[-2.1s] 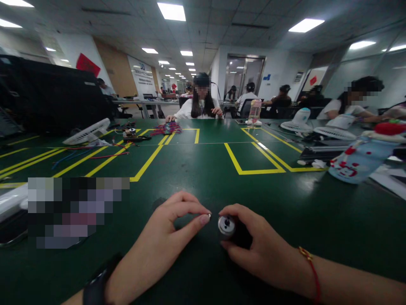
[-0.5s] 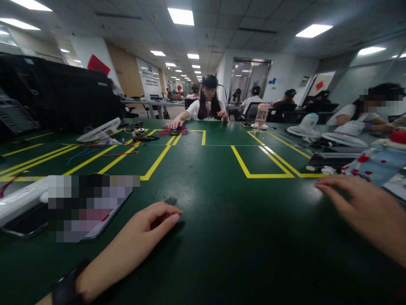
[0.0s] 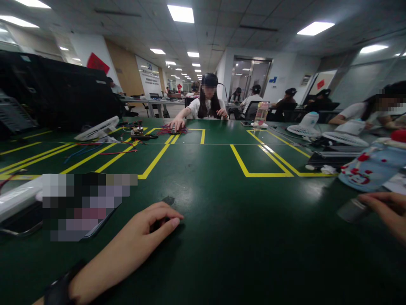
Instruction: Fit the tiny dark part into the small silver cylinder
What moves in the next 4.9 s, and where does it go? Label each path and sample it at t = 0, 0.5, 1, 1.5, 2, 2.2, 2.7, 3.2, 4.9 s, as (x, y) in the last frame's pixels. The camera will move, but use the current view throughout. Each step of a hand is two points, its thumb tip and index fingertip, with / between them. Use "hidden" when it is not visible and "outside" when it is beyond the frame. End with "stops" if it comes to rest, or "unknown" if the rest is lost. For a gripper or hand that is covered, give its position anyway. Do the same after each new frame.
small silver cylinder: (351, 210) (292, 219) (224, 229) (235, 230) (269, 223) (328, 212) (358, 219) hidden (316, 209)
tiny dark metal ring: hidden hidden (225, 224) (222, 231) (218, 240) stops
left hand: (180, 219)/(185, 221) (181, 222)/(187, 224) (189, 219)/(196, 215) (215, 224)/(222, 223) (191, 220)/(196, 200) (176, 220)/(180, 201) (180, 220)/(183, 205) (179, 221)/(184, 207) (182, 220)/(188, 209)

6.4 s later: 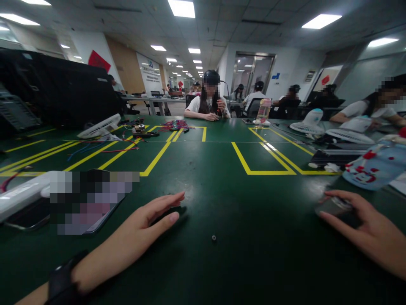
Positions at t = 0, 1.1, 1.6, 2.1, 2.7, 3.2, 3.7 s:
small silver cylinder: (332, 206) (342, 211) (342, 211) (338, 212) (226, 212) (235, 210) (274, 200)
left hand: (176, 215)/(183, 195) (181, 216)/(187, 202) (181, 216)/(187, 203) (181, 217)/(186, 205) (187, 212)/(190, 202) (217, 203)/(220, 202) (194, 205)/(199, 189)

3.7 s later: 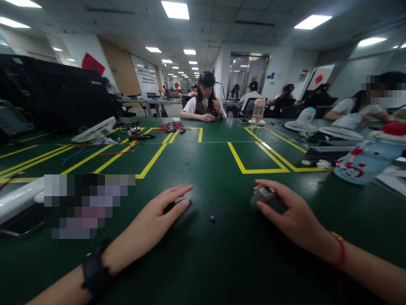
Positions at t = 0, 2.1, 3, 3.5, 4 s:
small silver cylinder: (262, 197) (327, 197) (216, 212) (229, 209) (349, 198)
left hand: (189, 205)/(194, 189) (178, 206)/(184, 200) (212, 201)/(217, 203) (201, 209)/(208, 195) (167, 199)/(182, 194)
right hand: (264, 206)/(260, 184) (335, 194)/(329, 184) (218, 230)/(214, 205) (229, 222)/(224, 198) (350, 203)/(352, 191)

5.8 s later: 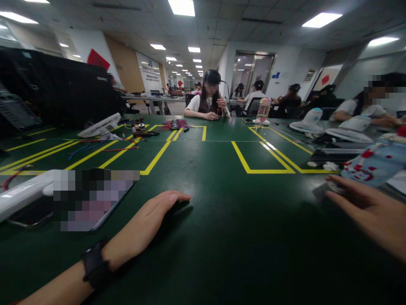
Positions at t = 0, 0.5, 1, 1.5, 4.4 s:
small silver cylinder: hidden (225, 208) (231, 209) (299, 194) (329, 191)
tiny dark metal ring: hidden (226, 205) (221, 212) (216, 219) (216, 219)
left hand: (174, 195)/(191, 198) (198, 205)/(205, 198) (215, 210)/(219, 210) (181, 207)/(187, 190) (183, 209)/(188, 197)

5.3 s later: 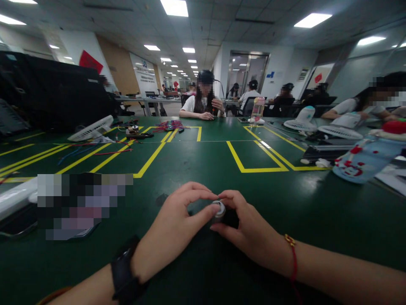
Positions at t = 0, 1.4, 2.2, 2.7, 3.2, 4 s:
small silver cylinder: (218, 211) (343, 199) (343, 199) (343, 199) (311, 189) (221, 211)
left hand: (219, 204)/(222, 204) (175, 213)/(181, 200) (175, 212)/(181, 200) (175, 212)/(181, 200) (176, 213)/(182, 201) (212, 200)/(216, 201)
right hand: (217, 229)/(218, 199) (274, 213)/(267, 189) unknown

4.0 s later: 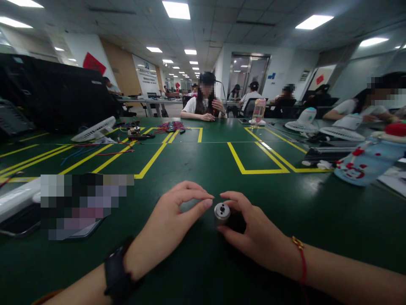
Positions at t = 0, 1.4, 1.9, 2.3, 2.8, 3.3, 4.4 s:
small silver cylinder: (221, 213) (341, 202) (341, 202) (341, 202) (235, 210) (223, 213) hidden
left hand: (213, 201)/(216, 203) (172, 213)/(178, 201) (174, 213)/(180, 203) (174, 214)/(180, 203) (174, 214)/(180, 204) (223, 205)/(228, 204) (162, 218)/(169, 197)
right hand: (225, 229)/(222, 196) (230, 214)/(225, 215) unknown

